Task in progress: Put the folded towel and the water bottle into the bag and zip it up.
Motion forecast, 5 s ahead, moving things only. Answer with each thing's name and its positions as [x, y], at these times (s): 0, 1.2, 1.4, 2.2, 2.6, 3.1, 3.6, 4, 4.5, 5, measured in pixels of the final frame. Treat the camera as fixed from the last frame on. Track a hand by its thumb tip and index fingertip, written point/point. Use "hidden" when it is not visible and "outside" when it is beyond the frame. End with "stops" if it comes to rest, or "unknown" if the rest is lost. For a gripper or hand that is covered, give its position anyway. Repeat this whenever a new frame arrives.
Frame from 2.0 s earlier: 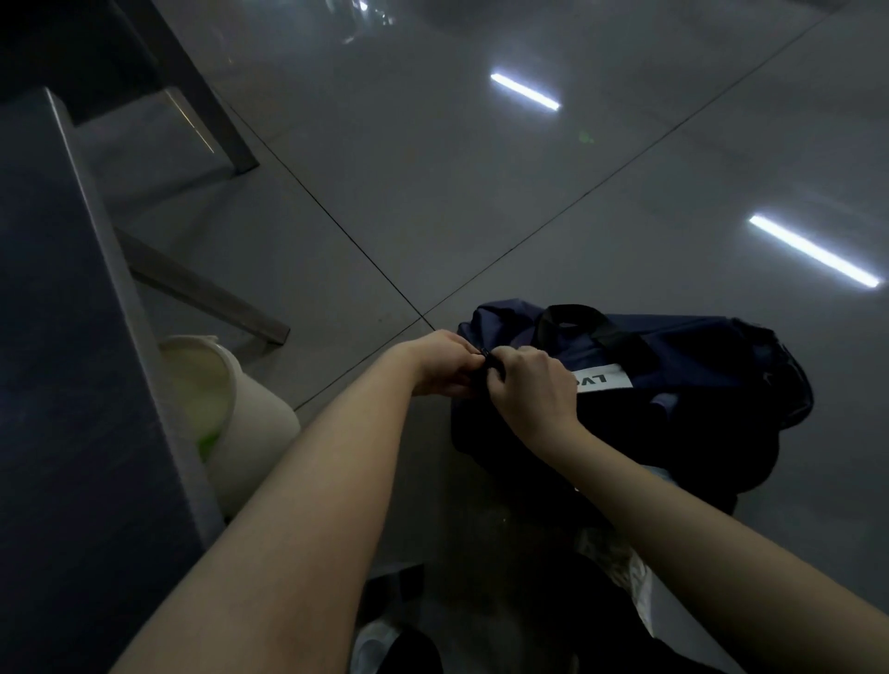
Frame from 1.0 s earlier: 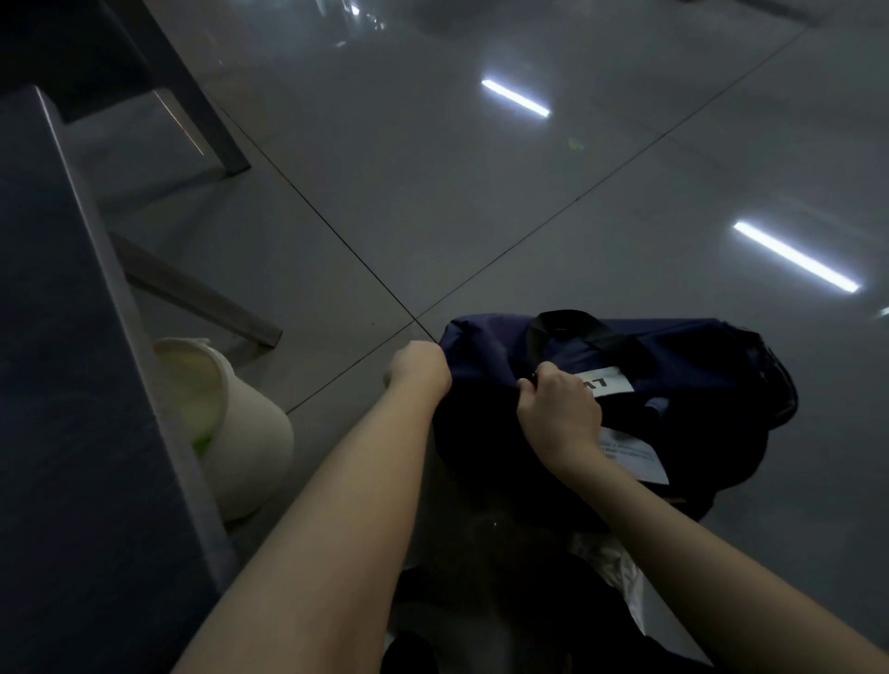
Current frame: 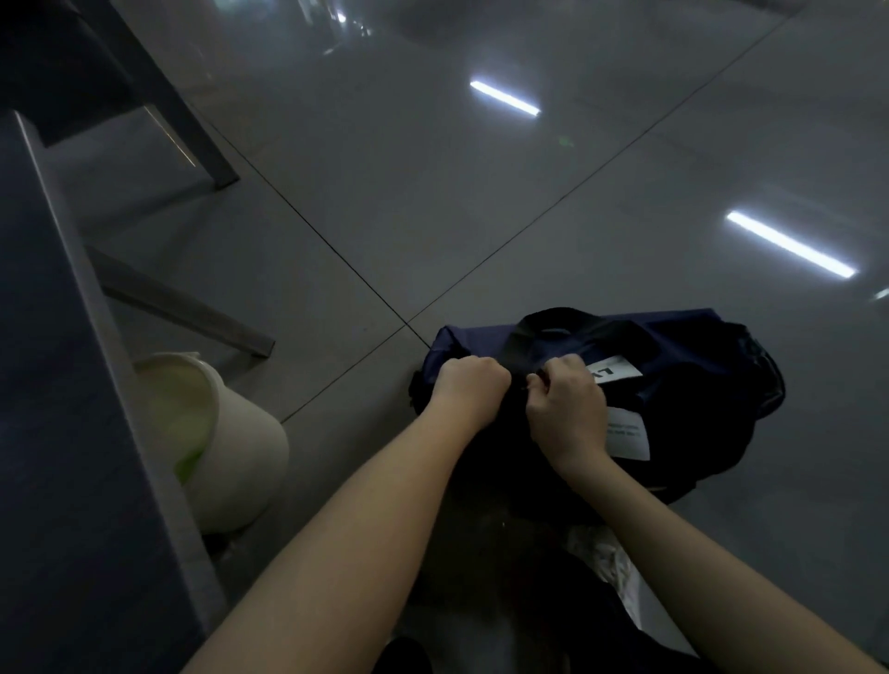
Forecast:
navy duffel bag: [597, 403] [581, 406] [581, 406] [568, 391] [569, 389] [569, 397] [564, 398] [545, 400] [540, 402] [540, 393]
left hand: [489, 378]/[491, 376] [530, 380]/[531, 369] [529, 380]/[530, 369] [612, 364]/[613, 352] [607, 365]/[607, 353] [604, 373]/[603, 362] [698, 370]/[703, 351] [682, 371]/[686, 361] [689, 368]/[686, 363] [694, 328]/[669, 332]
right hand: [536, 372]/[544, 385] [639, 365]/[643, 379] [683, 363]/[685, 382] [746, 354]/[741, 375] [735, 350]/[730, 354] [711, 366]/[713, 363] [747, 363]/[740, 369] [774, 383]/[788, 377] [745, 388]/[750, 399] [691, 380]/[694, 389]

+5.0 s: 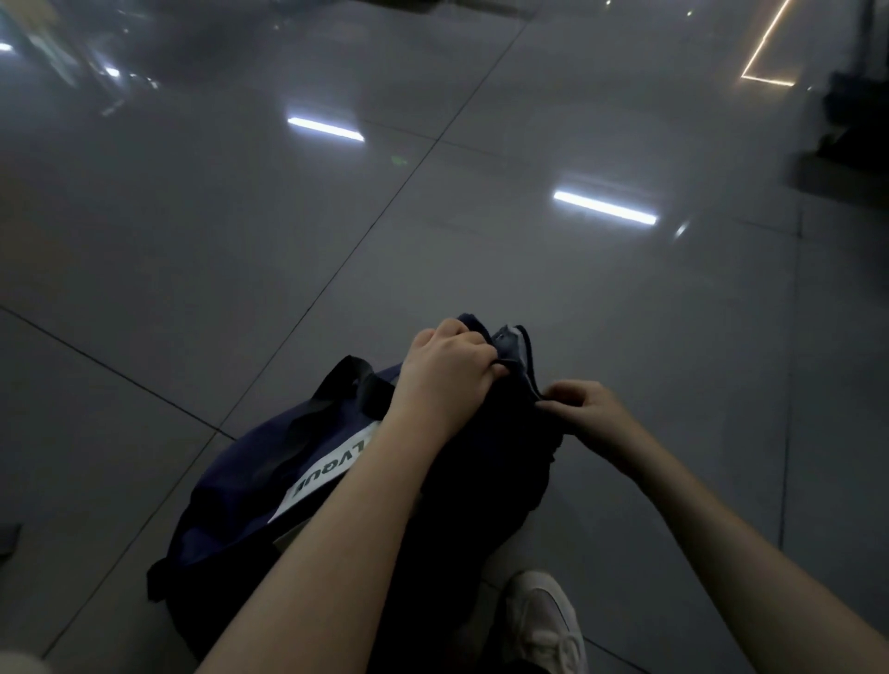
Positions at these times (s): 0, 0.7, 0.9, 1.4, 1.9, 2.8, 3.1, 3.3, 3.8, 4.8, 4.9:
navy duffel bag: [368, 493] [353, 517] [349, 517] [352, 512] [357, 509] [381, 500] [380, 497] [385, 502] [385, 509] [373, 512] [374, 512]
left hand: [507, 360]/[490, 366] [495, 377]/[477, 389] [497, 375]/[487, 386] [487, 381]/[473, 386] [475, 392]/[478, 389] [490, 381]/[485, 381] [524, 348]/[522, 354] [527, 350]/[530, 352] [525, 366]/[526, 366] [482, 380]/[500, 384] [487, 377]/[495, 382]
right hand: [534, 406]/[538, 415] [497, 443]/[492, 404] [503, 450]/[492, 428] [507, 441]/[497, 410] [511, 443]/[499, 428] [538, 431]/[521, 438] [531, 432]/[518, 429] [527, 427]/[513, 423] [514, 390]/[508, 375] [515, 379]/[507, 379] [518, 376]/[511, 379]

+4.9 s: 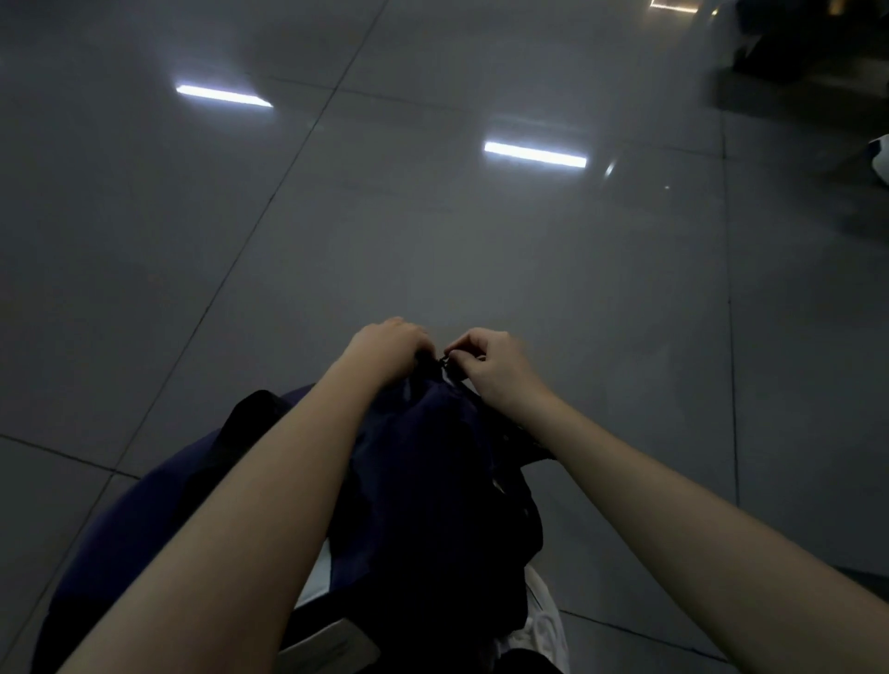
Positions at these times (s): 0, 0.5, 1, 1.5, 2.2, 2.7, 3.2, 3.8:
navy duffel bag: [308, 539] [304, 520] [305, 515] [301, 512] [306, 511] [303, 514] stops
left hand: [421, 358]/[433, 361] [376, 337]/[385, 337] [435, 369]/[451, 358] [424, 357]/[426, 349] [456, 378]/[452, 369] [452, 372]/[449, 367] [470, 391]/[466, 375] [443, 385]/[438, 372]
right hand: [454, 352]/[446, 357] [486, 374]/[472, 373] [484, 356]/[472, 352] [508, 378]/[494, 378] [493, 394]/[502, 400] [464, 396]/[469, 392] [476, 386]/[484, 393] [509, 433]/[511, 454]

